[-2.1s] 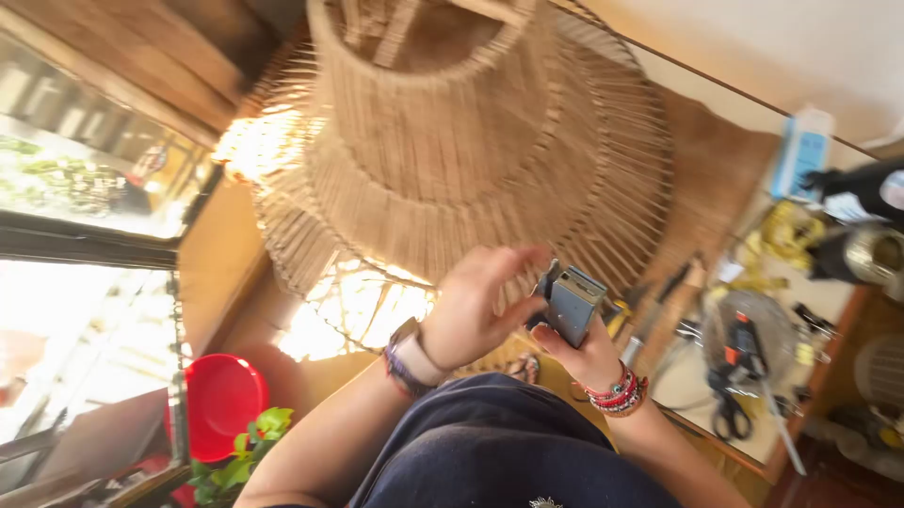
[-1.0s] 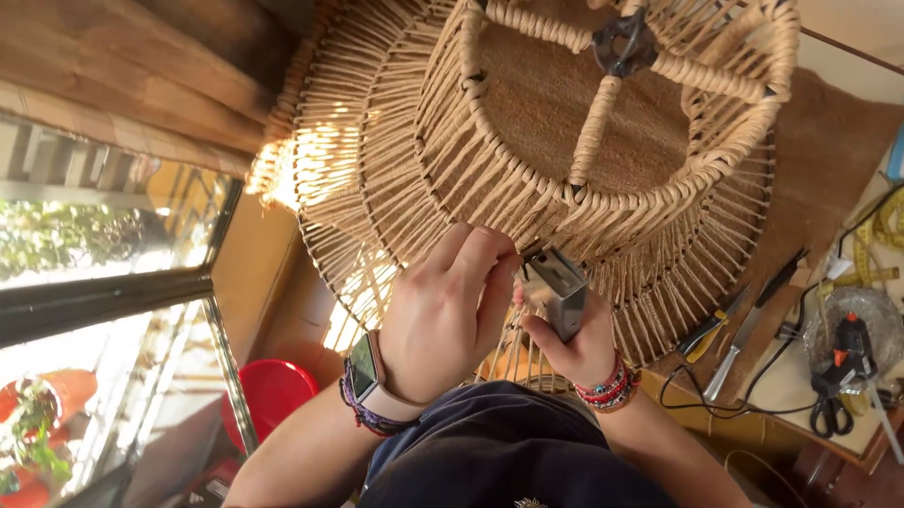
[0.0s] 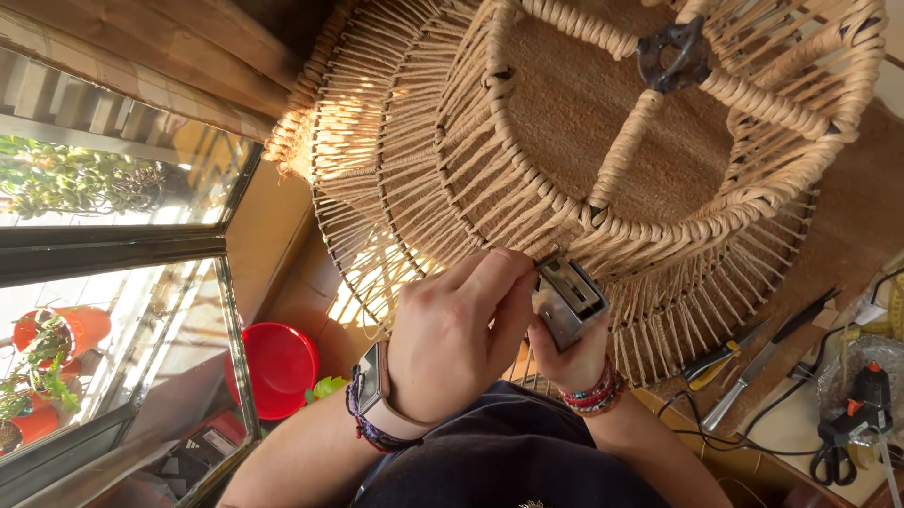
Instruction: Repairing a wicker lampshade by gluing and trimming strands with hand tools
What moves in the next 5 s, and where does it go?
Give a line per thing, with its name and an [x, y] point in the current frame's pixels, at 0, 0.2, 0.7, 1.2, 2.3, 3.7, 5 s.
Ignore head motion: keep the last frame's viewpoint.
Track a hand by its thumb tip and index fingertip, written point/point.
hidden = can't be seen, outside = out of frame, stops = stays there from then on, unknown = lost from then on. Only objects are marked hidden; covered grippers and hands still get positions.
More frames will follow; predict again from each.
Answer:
grey metal stapler: [569, 298] [565, 305] [580, 326] [597, 342] [610, 337] [590, 342] [587, 335]
left hand: [526, 279]/[527, 282] [521, 282]/[526, 286] [545, 284]/[544, 261] [541, 282]/[561, 269] [573, 288]/[571, 271] [552, 277]/[527, 274] [548, 292]/[537, 282]
right hand: [532, 322]/[544, 301] [520, 344]/[563, 365] [537, 348]/[549, 309] [554, 358]/[548, 328] [561, 362]/[566, 330] [546, 354]/[550, 314] [555, 345]/[556, 320]

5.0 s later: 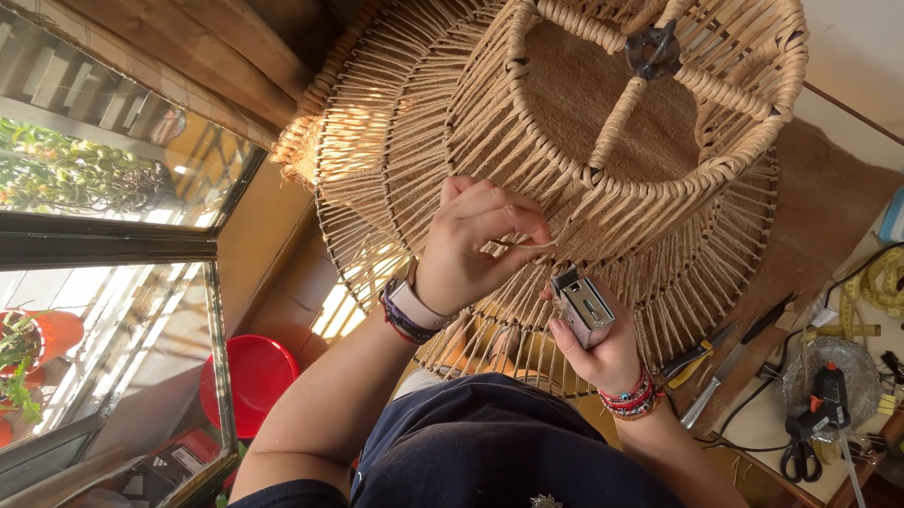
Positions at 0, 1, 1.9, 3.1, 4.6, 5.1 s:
grey metal stapler: [582, 306] [591, 303] [597, 277] [558, 285] [557, 270] [555, 283]
loose tan wicker strand: [537, 247] [516, 276] [516, 260] [535, 237] [540, 218] [542, 226]
left hand: [554, 247]/[544, 239] [552, 243]/[549, 238] [548, 234]/[547, 234] [532, 236]/[518, 230] [534, 231]/[534, 236] [530, 237]/[533, 244]
right hand: [553, 315]/[553, 295] [550, 323]/[551, 307] [577, 300]/[582, 297] [522, 302]/[531, 315] [518, 298]/[538, 292] [516, 319]/[525, 305]

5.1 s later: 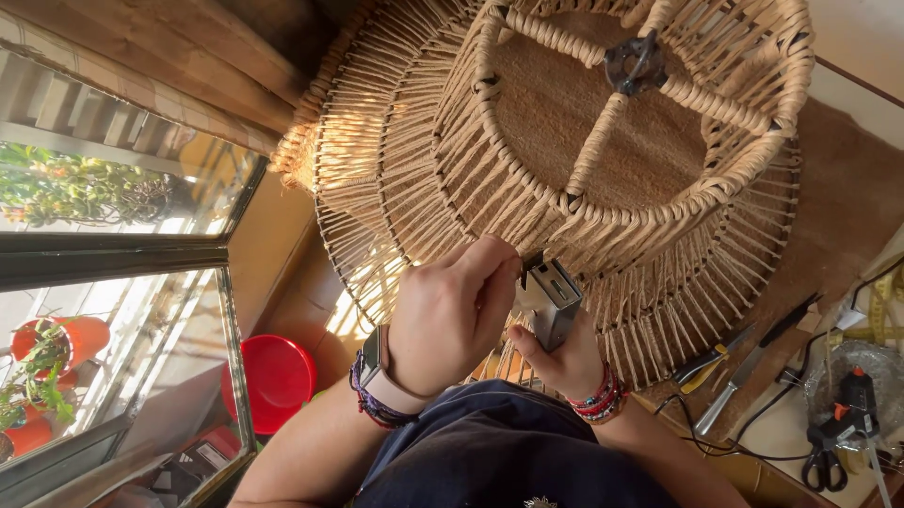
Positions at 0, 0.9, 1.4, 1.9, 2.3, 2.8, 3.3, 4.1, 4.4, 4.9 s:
grey metal stapler: [549, 299] [575, 317] [588, 326] [684, 396] [744, 414] [757, 352] [748, 362] stops
yellow and black needle-nose pliers: [710, 360] [710, 360] [710, 360] [710, 360] [710, 360] [718, 370] [731, 386] [590, 337] [585, 348] [580, 349]
loose tan wicker strand: [521, 254] [528, 267] hidden hidden hidden hidden hidden [538, 254] [541, 254] [545, 249]
left hand: [509, 266]/[512, 272] [527, 282]/[532, 259] [545, 329]/[515, 352] [669, 369]/[647, 373] [726, 367]/[709, 354] [702, 356]/[696, 340] [719, 410]/[711, 370] [537, 264]/[531, 257] [541, 260]/[536, 250] [522, 253]/[537, 248]
right hand: [513, 333]/[523, 317] [533, 342]/[531, 324] [549, 357]/[562, 359] [640, 413]/[657, 401] [712, 426]/[710, 436] [727, 370]/[770, 371] [712, 440]/[705, 379] [605, 385]/[589, 348] [593, 395]/[591, 341] [593, 401]/[565, 376]

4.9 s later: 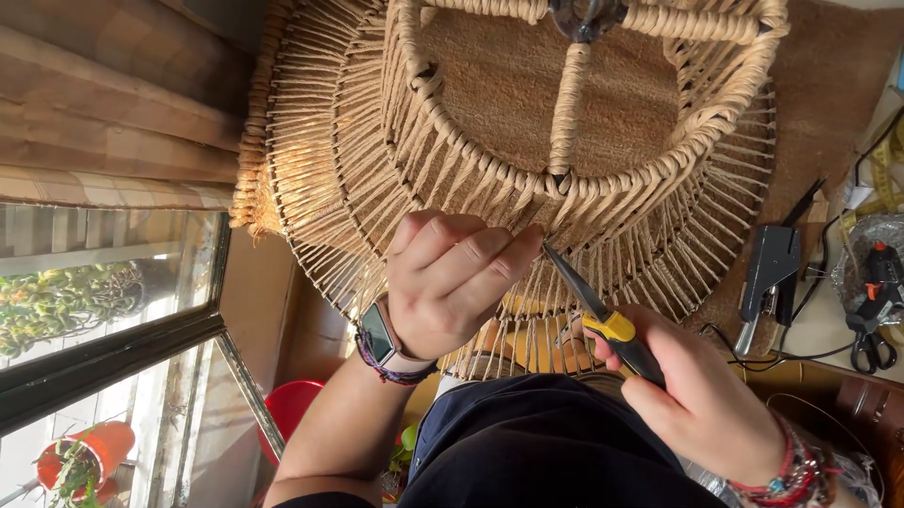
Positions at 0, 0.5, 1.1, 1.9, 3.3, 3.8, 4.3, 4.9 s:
yellow and black needle-nose pliers: [607, 322] [614, 318] [597, 297] [591, 314] [786, 301] [777, 256] [778, 250] [801, 266]
black tweezers: [802, 203] [802, 203] [802, 203] [802, 203] [802, 203] [804, 164] [807, 165] [859, 273]
loose tan wicker strand: [544, 237] [542, 243] [527, 251] [535, 247] hidden hidden hidden hidden
left hand: [521, 249]/[535, 237] [534, 258]/[536, 245] [515, 258]/[524, 252] [526, 255]/[531, 250] [784, 241]/[787, 222] [795, 191]/[774, 185] [788, 184]/[785, 167] [835, 289]/[819, 274]
right hand: [637, 370]/[600, 353] [647, 347]/[631, 320] [616, 325]/[619, 269] [614, 350]/[602, 301] [766, 318]/[786, 311] [763, 283]/[793, 269] [764, 281]/[793, 268] [801, 311]/[771, 294]

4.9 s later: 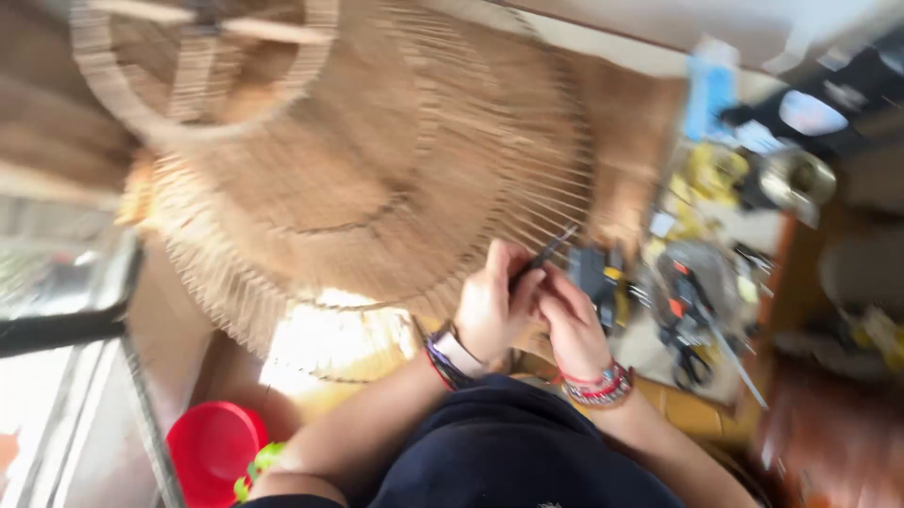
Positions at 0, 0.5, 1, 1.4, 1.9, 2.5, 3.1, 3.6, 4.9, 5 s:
black tweezers: [542, 257] [375, 264] [291, 246] [263, 233] [262, 231] [238, 206] [237, 203] [253, 212] [263, 204] [256, 204]
loose tan wicker strand: hidden [173, 203] [208, 191] [214, 185] [214, 183] [212, 183] [199, 183] [198, 180] [195, 186] [195, 188]
left hand: [540, 274]/[529, 262] [237, 250]/[206, 238] [215, 198]/[206, 184] [209, 194]/[215, 190] [206, 192]/[214, 180] [205, 195]/[207, 178] [193, 193]/[195, 175] [196, 194]/[193, 173] [199, 197]/[184, 186] [197, 199]/[187, 193]
right hand: [539, 301]/[518, 286] [370, 278]/[365, 274] [296, 249]/[293, 219] [275, 234]/[263, 210] [274, 233]/[268, 210] [269, 224]/[252, 202] [269, 221]/[255, 202] [272, 224]/[267, 204] [297, 225]/[273, 206] [283, 219]/[270, 206]

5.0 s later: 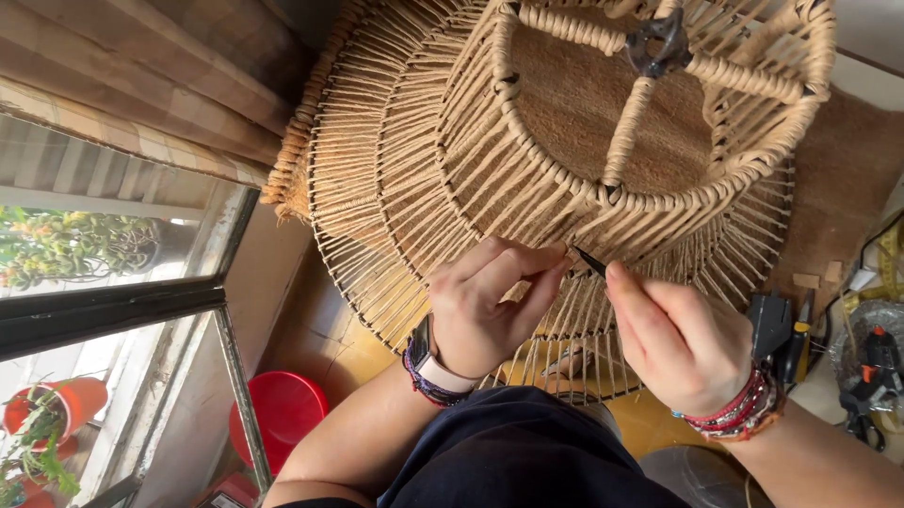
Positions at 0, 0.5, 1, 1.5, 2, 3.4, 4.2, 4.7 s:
grey metal stapler: [770, 325] [770, 325] [770, 325] [770, 325] [770, 325] [770, 325] [769, 320] [760, 350]
black tweezers: [593, 264] [634, 286] [617, 276] [611, 276] [615, 283] hidden hidden hidden
left hand: [563, 263]/[560, 257] [562, 267]/[558, 226] [566, 247]/[569, 230] [561, 256]/[569, 239] [564, 258]/[569, 240] [792, 389]/[810, 371] [787, 338]/[744, 320] [795, 408]/[752, 368]
right hand: [615, 281]/[614, 269] [622, 285]/[620, 257] [619, 284]/[615, 255] [625, 286]/[612, 265] [615, 289]/[612, 265] [832, 399]/[863, 360] [783, 343]/[804, 317] [736, 399]/[771, 345]

